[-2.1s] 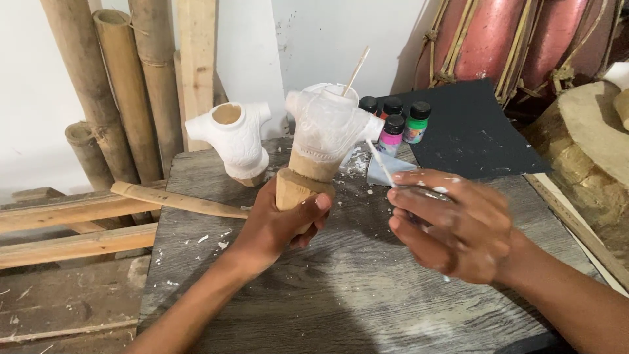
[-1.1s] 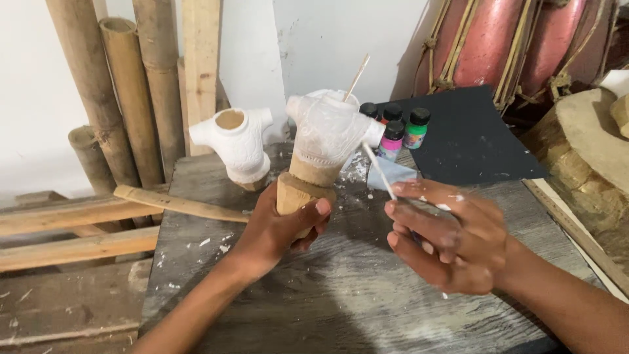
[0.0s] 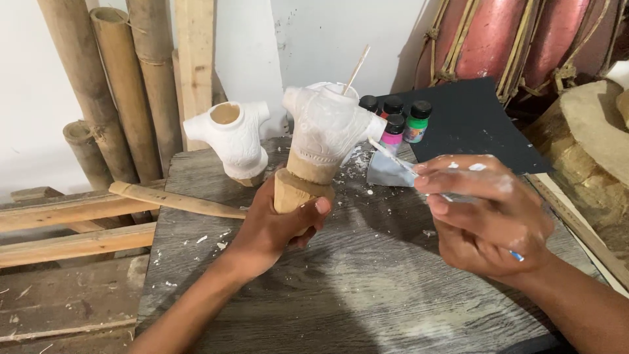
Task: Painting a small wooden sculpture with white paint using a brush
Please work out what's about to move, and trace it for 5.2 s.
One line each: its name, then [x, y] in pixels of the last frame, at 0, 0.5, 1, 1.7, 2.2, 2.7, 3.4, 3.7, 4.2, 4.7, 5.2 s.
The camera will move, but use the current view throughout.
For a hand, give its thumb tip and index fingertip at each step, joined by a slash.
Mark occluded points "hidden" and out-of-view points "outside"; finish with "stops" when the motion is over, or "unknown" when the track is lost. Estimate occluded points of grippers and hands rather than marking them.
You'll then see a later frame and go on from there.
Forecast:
thin blue-handled paintbrush: [432, 190] [420, 194] [426, 194] [430, 195] [444, 193] [449, 189] [454, 171] [440, 194] [408, 201] [414, 203] [407, 196]
right hand: [436, 199]/[435, 206] [427, 204]/[423, 217] [428, 203]/[425, 213] [432, 206]/[431, 214] [446, 205]/[444, 207] [457, 202]/[454, 204] [456, 184]/[468, 192] [442, 205]/[451, 211] [412, 218]/[403, 220] [417, 219]/[404, 221] [409, 215]/[397, 216]

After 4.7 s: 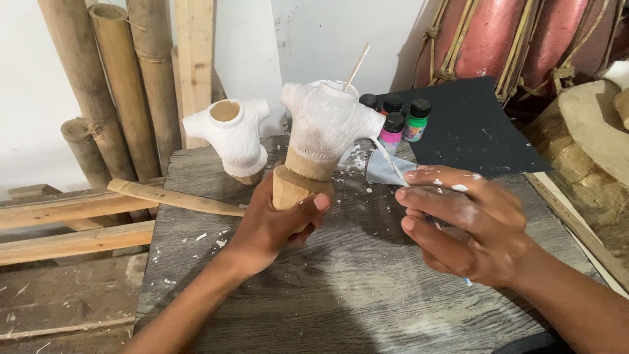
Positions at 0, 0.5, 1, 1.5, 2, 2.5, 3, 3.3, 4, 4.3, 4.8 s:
thin blue-handled paintbrush: [415, 200] [408, 193] [407, 199] [398, 199] [407, 205] [409, 203] [432, 201] [442, 188] [444, 189] [429, 200] [443, 193]
right hand: [418, 216]/[405, 217] [409, 211]/[397, 213] [402, 217]/[398, 220] [387, 216]/[393, 224] [403, 224]/[397, 230] [406, 223]/[402, 227] [436, 215]/[430, 212] [438, 197]/[440, 205] [438, 197]/[443, 206] [429, 213]/[425, 215] [437, 201]/[446, 211]

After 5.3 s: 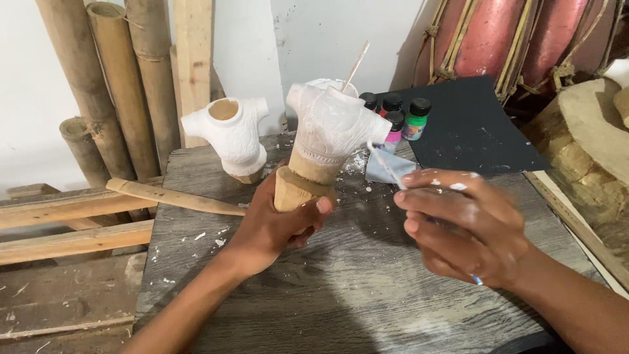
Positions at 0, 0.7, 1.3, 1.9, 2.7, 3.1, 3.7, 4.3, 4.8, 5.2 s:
partly white-painted wooden torso sculpture: [321, 142] [321, 142] [322, 142] [319, 141] [321, 141] [323, 141] [321, 141] [322, 155] stops
thin blue-handled paintbrush: [416, 204] [428, 201] [448, 173] [423, 204] [433, 185] [405, 205] [392, 229] [412, 207] [417, 200] [410, 217]
left hand: [331, 202]/[321, 197] [329, 201]/[320, 197] [331, 203]/[320, 200] [328, 200]/[318, 197] [330, 203]/[322, 203] [328, 201]/[317, 194] [328, 199]/[319, 196] [313, 194]/[338, 212] [315, 194]/[348, 208] [321, 199]/[346, 211]
right hand: [416, 218]/[410, 220] [428, 212]/[425, 213] [441, 181]/[450, 188] [430, 216]/[416, 216] [431, 202]/[424, 202] [401, 227]/[399, 230] [391, 253]/[389, 257] [417, 222]/[411, 233] [422, 210]/[424, 221] [413, 236]/[408, 240]

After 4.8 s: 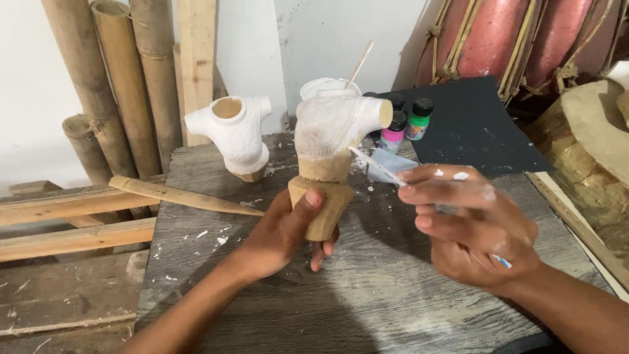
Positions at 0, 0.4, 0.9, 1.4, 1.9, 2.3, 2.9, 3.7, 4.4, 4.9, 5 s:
thin blue-handled paintbrush: [420, 199] [413, 216] [419, 211] [417, 208] [438, 196] [431, 205] [436, 207] [426, 193] [425, 194] [438, 189] [426, 198]
left hand: [318, 193]/[351, 207] [324, 198]/[348, 210] [324, 199]/[348, 214] [326, 199]/[346, 215] [327, 200]/[349, 210] [328, 200]/[347, 211] [328, 197]/[342, 221] [307, 186]/[349, 223] stops
right hand: [425, 209]/[427, 220] [415, 234]/[411, 238] [411, 228]/[418, 234] [402, 233]/[407, 240] [442, 220]/[434, 220] [435, 216]/[434, 217] [438, 215]/[441, 220] [424, 212]/[419, 215] [420, 214]/[415, 219] [442, 194]/[433, 207] [418, 204]/[414, 222]

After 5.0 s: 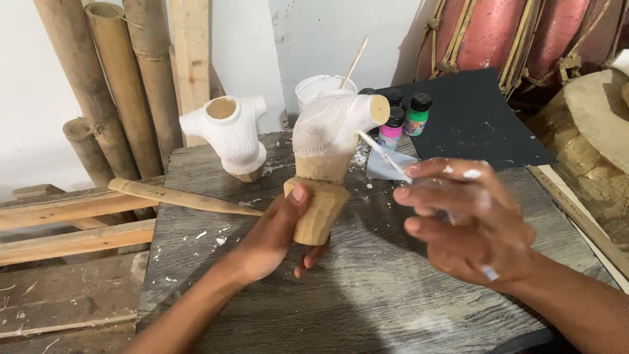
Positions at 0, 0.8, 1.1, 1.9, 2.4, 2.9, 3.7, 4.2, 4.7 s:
partly white-painted wooden torso sculpture: [323, 159] [322, 158] [322, 157] [324, 159] [321, 156] [325, 155] [331, 153] stops
thin blue-handled paintbrush: [422, 196] [409, 197] [424, 199] [425, 208] [440, 182] [441, 184] [471, 179] [490, 150] [485, 158]
left hand: [302, 186]/[346, 221] [299, 185]/[349, 215] [300, 184]/[348, 213] [304, 190]/[341, 222] [317, 188]/[332, 219] [329, 197]/[336, 205] [343, 210]/[322, 199] [343, 211]/[323, 198] [347, 214]/[325, 198]
right hand: [414, 202]/[409, 221] [386, 216]/[394, 234] [428, 205]/[426, 221] [406, 235]/[410, 238] [430, 203]/[424, 206] [451, 199]/[429, 213] [478, 185]/[495, 191] [495, 154]/[509, 161] [492, 157]/[510, 171]

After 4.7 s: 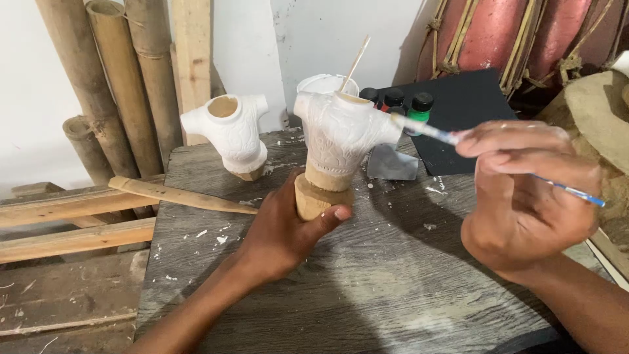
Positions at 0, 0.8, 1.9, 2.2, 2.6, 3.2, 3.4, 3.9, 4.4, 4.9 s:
partly white-painted wooden torso sculpture: [335, 151] [338, 151] [337, 149] [332, 148] [329, 145] [321, 140] [320, 143] [324, 138] [317, 140] [319, 141]
thin blue-handled paintbrush: [485, 153] [496, 161] [491, 165] [500, 162] [507, 157] [512, 156] [511, 151] [506, 145] [501, 157] [500, 166]
left hand: [347, 210]/[325, 195] [348, 211]/[324, 194] [347, 211]/[323, 189] [345, 213]/[305, 186] [344, 209]/[305, 174] [335, 199]/[300, 169] [333, 200]/[298, 164] [325, 187]/[312, 151] [312, 182]/[295, 153] [315, 185]/[294, 147]
right hand: [491, 152]/[509, 167] [503, 154]/[522, 168] [502, 158]/[512, 172] [520, 155]/[529, 164] [510, 150]/[531, 171] [540, 165]/[559, 158] [536, 160]/[566, 154] [526, 145]/[581, 130] [506, 151]/[554, 136] [500, 160]/[552, 160]

